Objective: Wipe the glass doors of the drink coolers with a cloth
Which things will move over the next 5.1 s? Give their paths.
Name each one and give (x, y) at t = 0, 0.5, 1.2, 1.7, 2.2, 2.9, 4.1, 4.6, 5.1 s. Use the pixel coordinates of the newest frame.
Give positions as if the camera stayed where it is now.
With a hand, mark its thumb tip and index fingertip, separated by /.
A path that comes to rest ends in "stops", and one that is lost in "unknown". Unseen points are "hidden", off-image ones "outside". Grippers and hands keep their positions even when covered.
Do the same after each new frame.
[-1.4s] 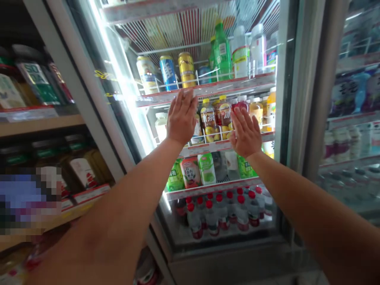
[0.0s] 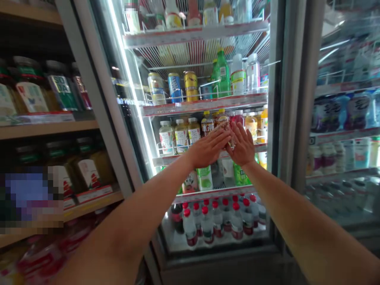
patterned pinkish cloth: (226, 133) (221, 140) (204, 140) (211, 133) (220, 125) (223, 125) (227, 124) (227, 127) (221, 130)
left hand: (216, 151)/(230, 138) (188, 141)/(194, 127) stops
right hand: (225, 143)/(227, 127) (227, 144)/(225, 131) (205, 144)/(200, 134) (207, 139)/(197, 131) (212, 130)/(204, 120) (213, 131)/(206, 118) (219, 130)/(215, 115) (215, 131)/(214, 124) (215, 137)/(207, 128)

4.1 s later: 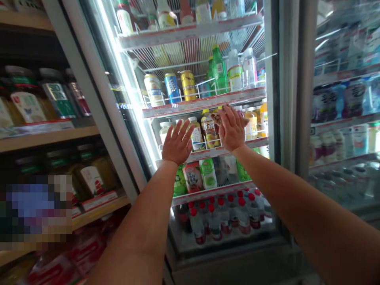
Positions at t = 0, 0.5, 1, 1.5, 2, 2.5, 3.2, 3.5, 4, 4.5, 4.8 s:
patterned pinkish cloth: (229, 120) (228, 123) (223, 127) (229, 126) (218, 142) (224, 145) (223, 132) (223, 130) (230, 127) (226, 131) (225, 129)
left hand: (190, 140)/(195, 125) (190, 140)/(196, 125) (191, 140)/(195, 125) (195, 140)/(194, 124) (199, 141)/(195, 125) stops
right hand: (220, 127)/(216, 112) (217, 129)/(216, 121) (217, 134)/(209, 126) (220, 132)/(214, 119) (218, 151)/(205, 148) (221, 152)/(208, 144) (216, 139)/(208, 126) (216, 138)/(210, 123) (222, 138)/(215, 124) (218, 142)/(211, 130) (218, 136)/(210, 123)

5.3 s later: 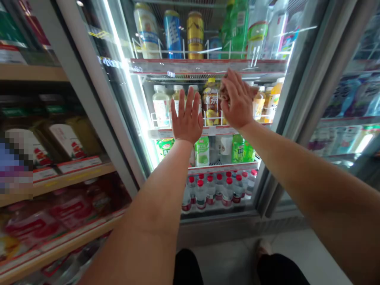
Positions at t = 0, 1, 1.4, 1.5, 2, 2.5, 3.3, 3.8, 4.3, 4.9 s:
patterned pinkish cloth: (236, 92) (224, 113) (229, 102) (227, 111) (221, 124) (215, 143) (222, 121) (212, 115) (213, 116) (227, 114)
left hand: (200, 115)/(198, 93) (200, 114)/(197, 93) (199, 114)/(198, 93) (200, 114)/(198, 93) (200, 114)/(198, 93) (199, 114)/(198, 94) (199, 114)/(198, 93) (206, 117)/(199, 96) (201, 117)/(205, 103) (226, 121)/(232, 110)
right hand: (223, 103)/(218, 83) (217, 121)/(209, 105) (219, 113)/(213, 95) (218, 117)/(212, 100) (214, 130)/(204, 117) (208, 148)/(198, 139) (215, 129)/(208, 112) (206, 120)/(199, 97) (236, 119)/(240, 100) (236, 120)/(239, 101)

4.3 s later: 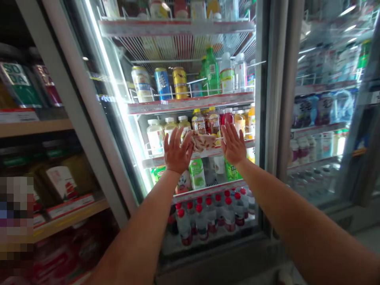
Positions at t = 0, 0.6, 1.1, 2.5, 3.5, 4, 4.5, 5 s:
patterned pinkish cloth: (201, 142) (214, 139) (195, 140) (171, 139) (144, 153) (137, 141) (168, 160) (171, 143)
left hand: (191, 144)/(193, 132) (214, 144)/(217, 135) (201, 146)/(204, 132) (175, 146)/(178, 129) (150, 158)/(152, 143) (142, 144)/(126, 125) (170, 163)/(182, 155) (173, 148)/(177, 133)

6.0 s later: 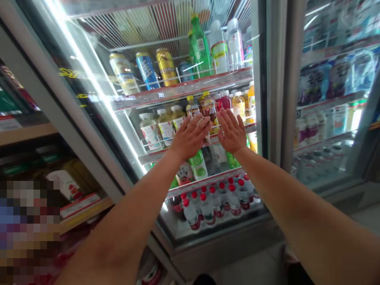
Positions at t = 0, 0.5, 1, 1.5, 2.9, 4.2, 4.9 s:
patterned pinkish cloth: (202, 131) (192, 145) (162, 135) (139, 146) (165, 140) (161, 130) (168, 125)
left hand: (201, 138)/(210, 124) (190, 145)/(199, 133) (165, 140)/(164, 123) (142, 148)/(130, 131) (169, 144)/(163, 128) (166, 136)/(166, 118) (168, 131)/(167, 115)
right hand: (219, 130)/(216, 114) (219, 130)/(215, 114) (219, 130)/(215, 114) (219, 130)/(215, 114) (219, 131)/(215, 115) (219, 134)/(218, 115) (215, 141)/(216, 122)

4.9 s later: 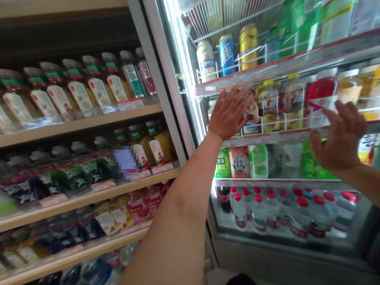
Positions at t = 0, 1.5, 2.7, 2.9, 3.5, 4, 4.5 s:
patterned pinkish cloth: (248, 108) (272, 123) (319, 102) (324, 75) (321, 67) (319, 95) (292, 131)
left hand: (246, 115)/(250, 96) (240, 107)/(247, 86) stops
right hand: (309, 133)/(320, 106) (274, 130)/(268, 125) (310, 111)/(298, 102) (313, 89)/(305, 74) (306, 87)/(301, 67) (306, 108)/(296, 96) (288, 140)/(275, 132)

